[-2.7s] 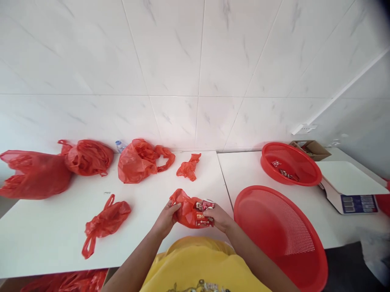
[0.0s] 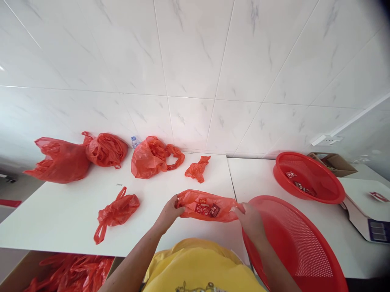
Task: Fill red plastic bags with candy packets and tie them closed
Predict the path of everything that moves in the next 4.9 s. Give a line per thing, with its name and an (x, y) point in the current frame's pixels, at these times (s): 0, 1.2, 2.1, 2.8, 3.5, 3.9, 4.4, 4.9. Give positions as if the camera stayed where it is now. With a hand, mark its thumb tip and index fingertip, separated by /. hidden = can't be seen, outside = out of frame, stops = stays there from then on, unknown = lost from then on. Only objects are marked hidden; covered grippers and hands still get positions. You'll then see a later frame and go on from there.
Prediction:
red plastic bag: (206, 206) (204, 233) (206, 228) (201, 225) (199, 222) (198, 223) (198, 226) (157, 211)
left hand: (185, 207)/(186, 195) (208, 212)/(204, 211) (200, 206)/(200, 211) (199, 213)/(195, 213) (184, 227)/(184, 227) (187, 229)/(189, 206) (187, 232)/(195, 231) (143, 210)/(149, 207)
right hand: (235, 205)/(239, 210) (200, 219)/(202, 220) (206, 201)/(195, 205) (204, 212)/(199, 212) (217, 206)/(212, 209) (210, 214)/(213, 201) (203, 237)/(199, 228) (210, 236)/(205, 230)

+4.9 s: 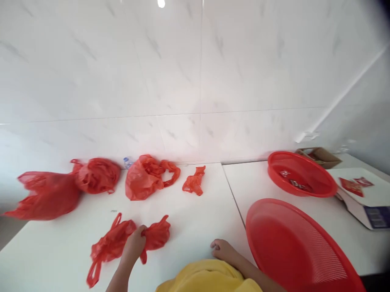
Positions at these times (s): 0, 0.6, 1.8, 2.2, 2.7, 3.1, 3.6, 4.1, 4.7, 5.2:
red plastic bag: (156, 235) (135, 229) stops
red plastic bag: (194, 182) (194, 182) (195, 186) (195, 205) (193, 207) (193, 203) (202, 219) (195, 209) (187, 212) (201, 224)
left hand: (140, 236)/(148, 232) (172, 212)/(174, 198) (192, 213)/(195, 208) (191, 238)/(195, 234) (173, 229)/(172, 238) (159, 224)/(158, 226) (189, 221)/(188, 209) (191, 214)/(189, 219) (158, 207)/(155, 212) (193, 226)/(188, 208)
right hand: (216, 254)/(210, 248) (224, 247)/(215, 229) (224, 250)/(214, 228) (216, 242)/(213, 224) (214, 211)/(215, 215) unknown

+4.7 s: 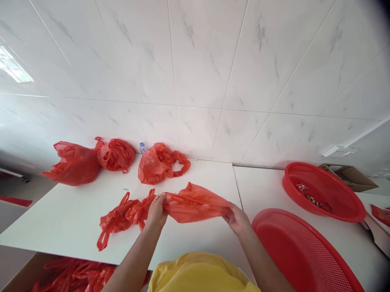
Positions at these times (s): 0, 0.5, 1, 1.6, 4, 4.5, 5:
red plastic bag: (195, 204) (207, 218) (197, 220) (200, 212) (203, 211) (201, 215) (201, 218)
left hand: (169, 194)/(165, 197) (199, 218)/(197, 201) (176, 195)/(178, 199) (179, 192)/(178, 196) (176, 202)/(177, 204) (185, 210)/(183, 212) (180, 210)/(179, 210)

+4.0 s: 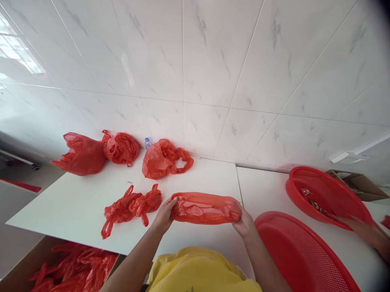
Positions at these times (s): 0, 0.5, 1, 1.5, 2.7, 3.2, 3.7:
red plastic bag: (205, 208) (202, 213) (201, 216) (200, 214) stops
round red plastic basket: (327, 199) (327, 199) (327, 199) (272, 182) (274, 243) stops
handful of red candy packets: (315, 204) (315, 204) (315, 204) (315, 204) (315, 204) (289, 222) (266, 237)
left hand: (179, 198)/(179, 200) (186, 206)/(185, 208) (181, 206)/(181, 206) (186, 208)/(185, 208) (181, 208)/(182, 206) stops
right hand: (233, 202)/(233, 200) (230, 205)/(234, 202) (207, 238)/(209, 239) (249, 206)/(254, 196) (246, 242)/(247, 237) unknown

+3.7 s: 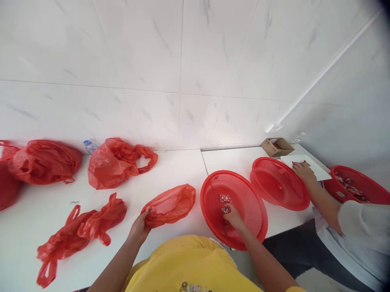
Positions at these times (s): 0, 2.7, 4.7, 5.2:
handful of red candy packets: (226, 207) hidden (158, 209) (160, 209)
right hand: (225, 216)/(223, 208) (173, 215)/(170, 211) (181, 206)/(179, 197) (184, 204)/(184, 195)

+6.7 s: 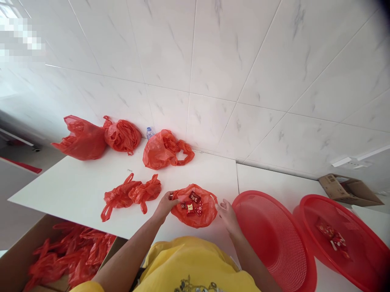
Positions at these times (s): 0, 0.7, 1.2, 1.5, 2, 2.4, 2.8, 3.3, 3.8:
red plastic bag: (194, 206) (198, 201) (202, 204) (207, 214) (201, 228) (207, 225) (202, 216) (206, 196) (205, 204)
handful of red candy packets: (193, 204) (194, 202) (199, 200) (205, 210) hidden hidden hidden hidden hidden
left hand: (181, 199)/(178, 193) (174, 194)/(174, 186) (174, 184)/(173, 174) (183, 194)/(192, 184) (199, 208)/(210, 201) (209, 225)/(210, 215) (196, 210)/(200, 211) (206, 205)/(201, 206) (194, 190)/(191, 191)
right hand: (217, 203)/(221, 199) (228, 196)/(230, 200) (236, 198)/(237, 202) (236, 194)/(237, 200) (203, 211)/(201, 208) unknown

